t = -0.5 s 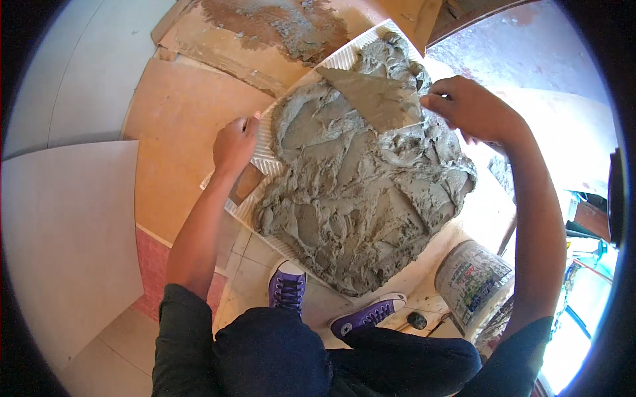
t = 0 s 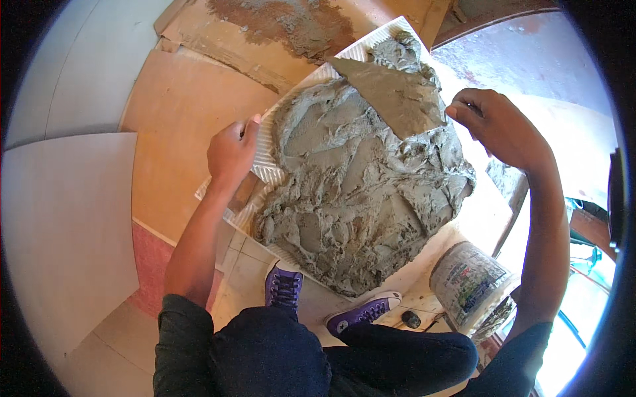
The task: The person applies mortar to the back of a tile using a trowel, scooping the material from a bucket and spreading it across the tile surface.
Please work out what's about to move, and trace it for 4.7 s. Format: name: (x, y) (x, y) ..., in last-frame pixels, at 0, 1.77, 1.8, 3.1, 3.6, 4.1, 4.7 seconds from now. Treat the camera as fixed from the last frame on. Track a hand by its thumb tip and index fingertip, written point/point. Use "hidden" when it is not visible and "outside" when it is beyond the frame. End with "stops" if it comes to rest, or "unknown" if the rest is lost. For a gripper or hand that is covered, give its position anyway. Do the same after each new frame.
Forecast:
pointed trowel with wooden handle: (412, 101) (358, 26) (361, 25) (405, 51) (394, 45) (435, 35) (481, 49)
left hand: (257, 118)/(244, 141) (256, 122)/(244, 148) (257, 122)/(244, 148) (241, 128)/(233, 152) (239, 129)/(233, 153) (243, 127)/(233, 153) (238, 126)/(230, 151)
right hand: (452, 107)/(461, 117) (396, 59)/(401, 62) (396, 58)/(402, 60) (428, 36)/(442, 61) (425, 51)/(436, 70) (455, 40)/(467, 58) (506, 87)/(508, 92)

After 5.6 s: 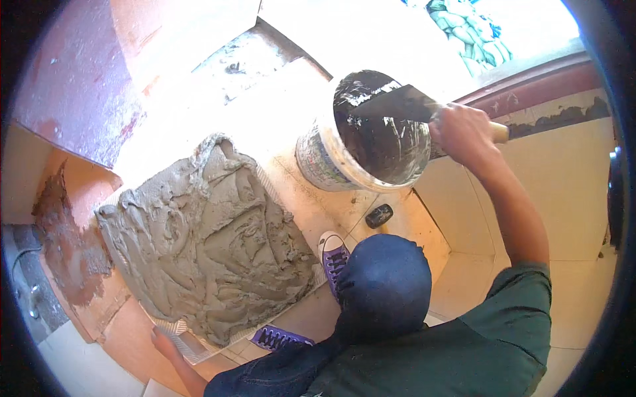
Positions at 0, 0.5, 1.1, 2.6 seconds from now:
pointed trowel with wooden handle: (417, 109) (360, 111) (371, 103) (401, 135)
large square tile coated with mortar: (207, 248) (195, 251) (205, 256) (298, 198)
left hand: (150, 327)/(153, 330) (147, 328)/(147, 331) (159, 335)/(161, 336) (385, 149)/(360, 121)
right hand: (437, 124)/(444, 123) (362, 129)/(363, 129) (376, 112)/(380, 112) (397, 148)/(397, 143)

